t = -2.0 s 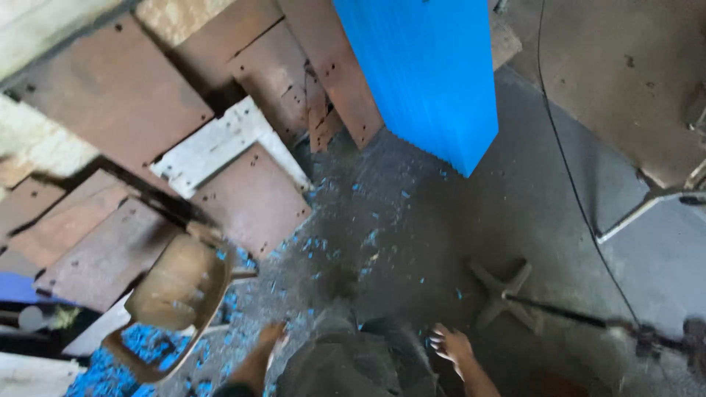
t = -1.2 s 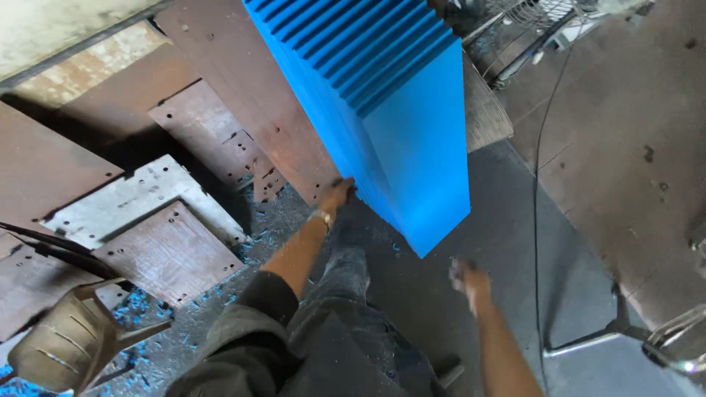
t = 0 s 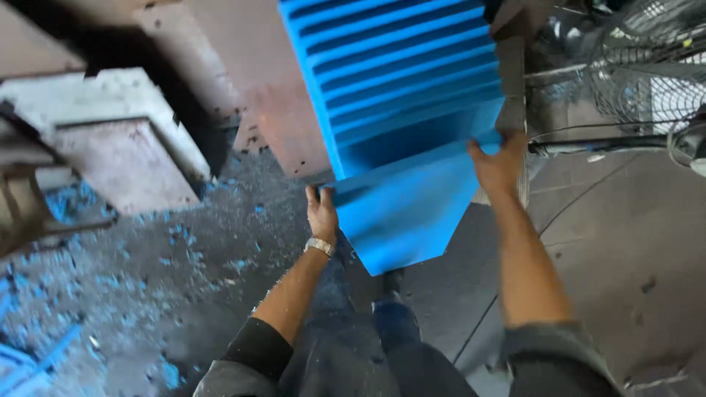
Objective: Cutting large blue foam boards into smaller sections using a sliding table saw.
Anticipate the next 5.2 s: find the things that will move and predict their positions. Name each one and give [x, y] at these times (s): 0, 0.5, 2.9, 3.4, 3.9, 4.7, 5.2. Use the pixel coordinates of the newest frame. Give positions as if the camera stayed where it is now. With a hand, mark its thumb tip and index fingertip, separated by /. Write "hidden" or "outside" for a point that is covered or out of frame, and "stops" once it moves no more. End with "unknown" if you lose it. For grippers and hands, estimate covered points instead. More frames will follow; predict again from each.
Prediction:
blue foam board: [410, 207] [439, 282] outside outside outside outside outside
left hand: [325, 190]/[325, 185] [334, 340]/[334, 330] outside outside outside outside outside
right hand: [472, 145]/[506, 130] [542, 297]/[547, 278] outside outside outside outside outside

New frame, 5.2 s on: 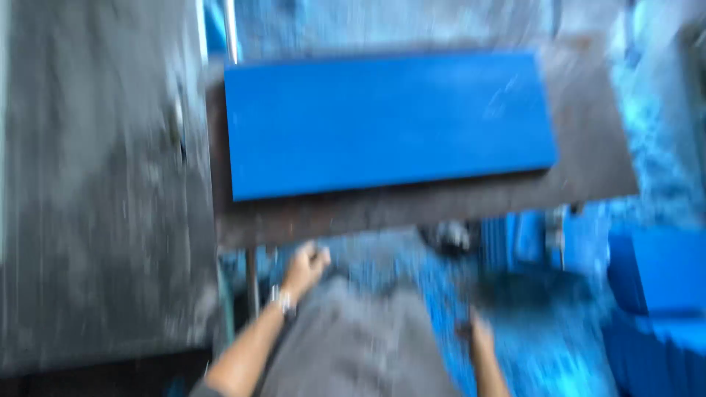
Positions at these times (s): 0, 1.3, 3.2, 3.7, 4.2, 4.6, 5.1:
blue foam board: [388, 124] [388, 124] [388, 124] [388, 124] [388, 124] [388, 124] [394, 97]
left hand: [328, 260]/[324, 259] [585, 138]/[571, 140] outside [502, 1]/[501, 5] [448, 64]/[441, 66] [427, 89]/[423, 93] [412, 66]/[421, 82]
right hand: [473, 311]/[459, 323] [581, 223]/[571, 228] unknown

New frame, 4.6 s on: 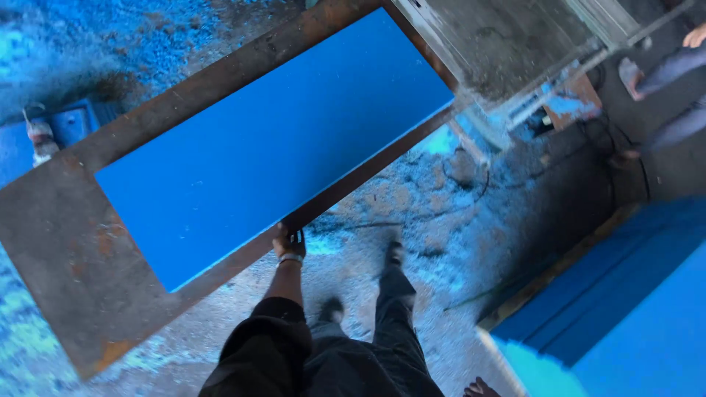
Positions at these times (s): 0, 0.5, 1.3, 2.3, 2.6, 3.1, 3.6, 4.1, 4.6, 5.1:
blue foam board: [278, 149] [295, 135] [325, 146] [404, 78] [408, 65] [408, 65] [414, 61] [428, 49] [446, 30] [453, 26]
left hand: [281, 222]/[284, 219] [306, 233]/[290, 225] [184, 245]/[151, 277] [299, 153]/[271, 173] [378, 106]/[361, 108] [371, 139]/[364, 143] [291, 156]/[274, 179] [318, 130]/[297, 148] [347, 100]/[323, 115] [354, 90]/[328, 104]
right hand: [472, 361]/[458, 365] [498, 194]/[499, 201] [448, 141]/[451, 163] [526, 63]/[534, 81] outside outside/[540, 14] [554, 20]/[554, 41] [557, 19]/[560, 31] [570, 7]/[579, 15] [574, 5]/[585, 18]

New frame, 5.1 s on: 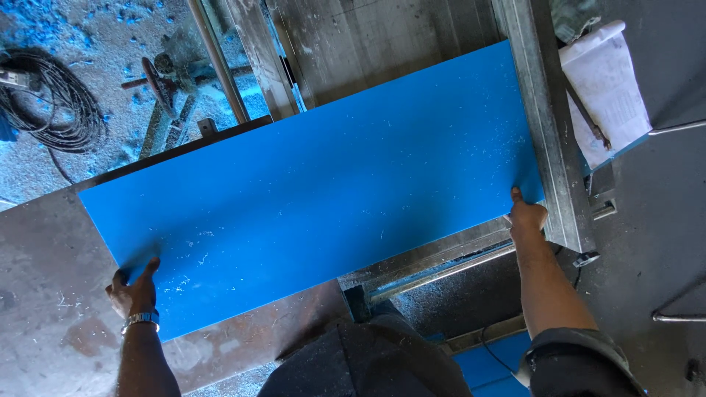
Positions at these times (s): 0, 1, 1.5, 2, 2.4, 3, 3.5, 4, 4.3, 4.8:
blue foam board: [325, 190] [328, 198] [315, 206] [335, 196] [326, 198] [324, 198] [323, 196] [324, 198] [323, 199] [315, 203]
rusty metal sliding saw table: [72, 292] [72, 292] [72, 292] [72, 292] [72, 292] [64, 315] [61, 312] [63, 311] [68, 308] [82, 305]
left hand: [159, 261]/[125, 269] [235, 319]/[198, 283] [244, 323]/[203, 280] stops
right hand: [514, 189]/[523, 205] [432, 247]/[427, 208] [422, 252]/[432, 207] stops

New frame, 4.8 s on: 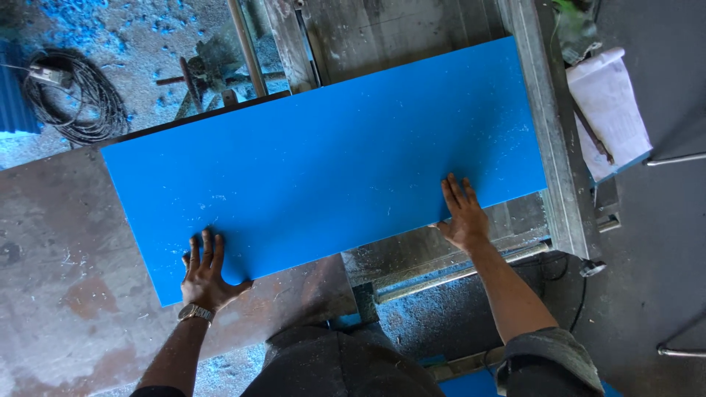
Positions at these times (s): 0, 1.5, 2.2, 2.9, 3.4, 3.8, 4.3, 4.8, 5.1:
blue foam board: [331, 171] [346, 161] [338, 151] [346, 144] [348, 146] [343, 141] [335, 121] [341, 116] [352, 127]
rusty metal sliding saw table: [88, 270] [75, 271] [104, 250] [64, 260] [75, 252] [103, 243] [116, 229] [83, 223] [70, 248]
left hand: [252, 284]/[218, 236] [251, 284]/[219, 234] [253, 273]/[219, 224] [248, 270]/[213, 219] [249, 270]/[214, 220] [250, 272]/[214, 215] [246, 252]/[209, 194] [241, 247]/[201, 189] [246, 258]/[209, 200]
right hand: [431, 225]/[445, 180] [436, 223]/[449, 177] [439, 213]/[449, 168] [438, 208]/[450, 162] [437, 210]/[452, 162] [441, 204]/[457, 155] [438, 188]/[450, 138] [436, 180]/[449, 128] [444, 188]/[460, 140]

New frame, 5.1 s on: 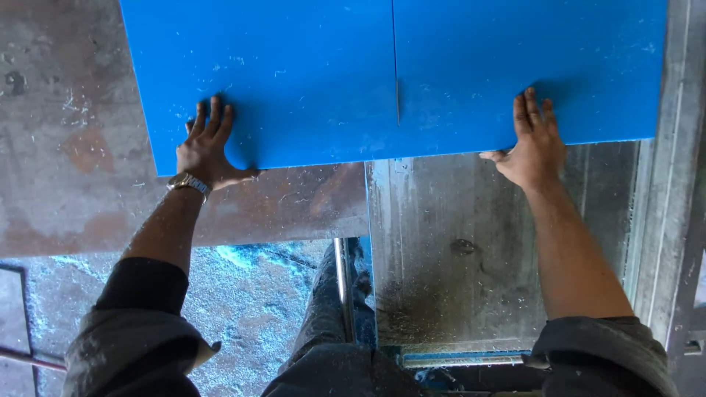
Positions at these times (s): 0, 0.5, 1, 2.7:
blue foam board: [397, 55] [398, 70] [245, 57] [238, 50]
cut blue foam board section: hidden hidden [533, 18] outside
rusty metal sliding saw table: [88, 132] [92, 141] [96, 127] [39, 139]
left hand: [255, 181]/[227, 109] [257, 185]/[228, 114] [233, 174]/[203, 102] outside
right hand: [486, 154]/[521, 97] [486, 158]/[523, 102] [504, 115]/[528, 47] [216, 202]/[222, 205]

